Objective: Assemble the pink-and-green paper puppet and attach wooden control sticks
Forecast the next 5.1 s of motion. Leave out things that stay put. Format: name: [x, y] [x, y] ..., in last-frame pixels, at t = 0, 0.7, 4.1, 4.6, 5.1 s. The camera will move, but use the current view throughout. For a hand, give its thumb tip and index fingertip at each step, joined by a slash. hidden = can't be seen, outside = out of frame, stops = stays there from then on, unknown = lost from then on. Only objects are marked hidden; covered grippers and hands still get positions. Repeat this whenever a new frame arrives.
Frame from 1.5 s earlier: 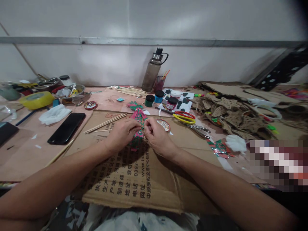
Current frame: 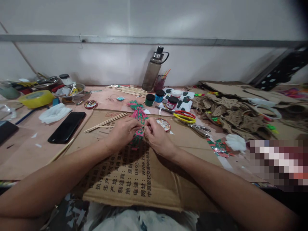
pink-and-green paper puppet: [139, 128] [139, 127] [133, 128] stops
blue-handled pliers: [26, 116] [26, 116] hidden [56, 82] [126, 143]
thin wooden control stick: hidden hidden [128, 130] [128, 131] [135, 131]

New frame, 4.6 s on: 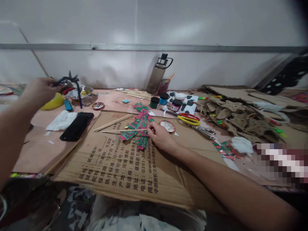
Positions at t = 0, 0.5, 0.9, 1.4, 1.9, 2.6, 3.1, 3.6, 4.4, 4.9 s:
blue-handled pliers: [71, 84] [135, 141] [140, 160] [141, 166] stops
thin wooden control stick: [134, 131] [141, 131] [136, 130] [134, 130] hidden hidden hidden hidden hidden hidden
left hand: [65, 88]/[59, 87] [123, 136]/[125, 137] [133, 148]/[134, 152] [137, 155]/[135, 154] [144, 130]/[144, 133] [146, 127]/[151, 127] [145, 128]/[150, 129] [144, 130]/[149, 130] [144, 129]/[146, 133] [143, 130]/[146, 133]

